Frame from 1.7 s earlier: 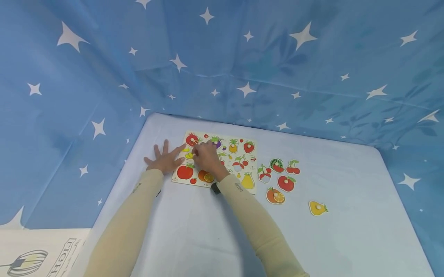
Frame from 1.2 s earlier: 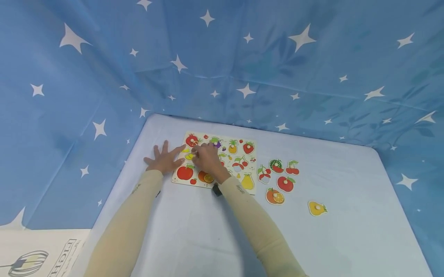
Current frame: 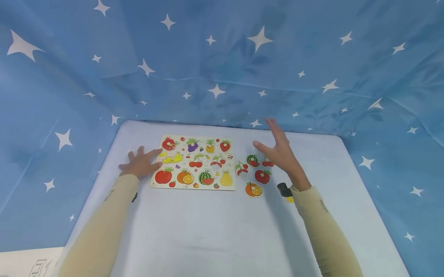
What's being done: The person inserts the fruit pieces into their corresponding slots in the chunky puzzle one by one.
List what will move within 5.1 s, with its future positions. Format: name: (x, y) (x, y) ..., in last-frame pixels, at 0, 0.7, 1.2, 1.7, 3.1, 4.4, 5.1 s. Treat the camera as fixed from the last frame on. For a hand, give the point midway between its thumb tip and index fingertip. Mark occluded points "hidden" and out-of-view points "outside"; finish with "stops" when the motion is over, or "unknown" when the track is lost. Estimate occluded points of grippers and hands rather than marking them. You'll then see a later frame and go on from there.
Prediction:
red cherries puzzle piece: (268, 162) (268, 162) (268, 161) (267, 162) (234, 152) (194, 161) (194, 161)
right hand: (263, 130) (276, 146) (270, 159) (269, 161) (236, 151) (196, 159) (196, 159)

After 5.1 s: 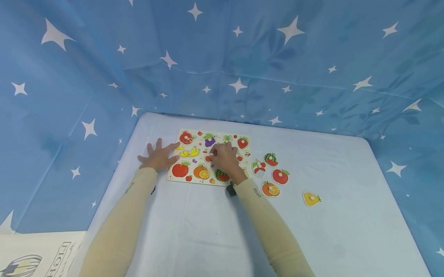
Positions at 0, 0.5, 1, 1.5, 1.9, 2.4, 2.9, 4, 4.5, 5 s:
red and white lychee puzzle piece: (259, 168) (259, 168) (259, 168) (259, 168) (259, 168) (258, 168) (258, 168) (238, 161) (234, 159) (234, 159)
right hand: (213, 155) (211, 144) (245, 134) (272, 145) (266, 159) (262, 167) (262, 166) (241, 158) (237, 157) (236, 157)

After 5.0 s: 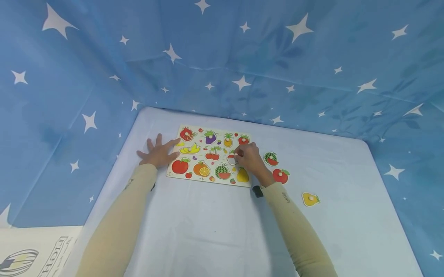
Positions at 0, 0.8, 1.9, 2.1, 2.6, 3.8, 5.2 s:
red apple puzzle piece: (280, 176) (280, 176) (280, 176) (280, 176) (282, 174) (274, 168) (196, 163)
right hand: (237, 156) (234, 147) (298, 146) (295, 154) (284, 170) (275, 167) (196, 162)

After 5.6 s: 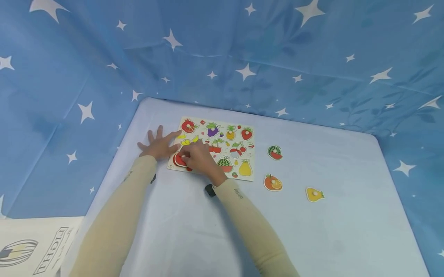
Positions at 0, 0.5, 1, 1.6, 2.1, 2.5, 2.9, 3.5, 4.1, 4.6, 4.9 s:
right hand: (183, 158) (180, 157) (180, 157) (180, 158) (190, 144) (233, 140) (271, 146) (279, 169) (276, 184) (276, 183) (273, 179)

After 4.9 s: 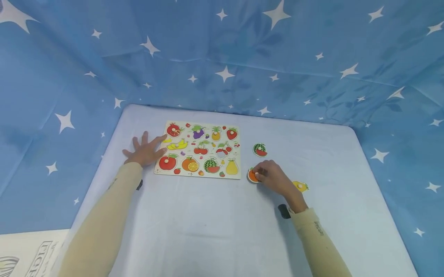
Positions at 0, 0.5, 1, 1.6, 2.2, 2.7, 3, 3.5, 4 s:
orange fruit puzzle piece: (255, 175) (243, 168) (224, 164) (201, 162) (189, 162) stops
right hand: (258, 175) (246, 169) (225, 164) (203, 161) (190, 161) (189, 163) (190, 163) (185, 152) (221, 141)

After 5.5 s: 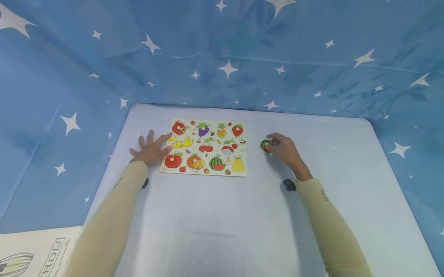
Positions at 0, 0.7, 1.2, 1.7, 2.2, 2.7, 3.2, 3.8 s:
watermelon puzzle piece: (266, 145) (266, 145) (262, 146) (243, 147) (222, 154) (215, 161) stops
right hand: (270, 141) (268, 145) (266, 145) (246, 146) (224, 152) (217, 161) (216, 164) (240, 138)

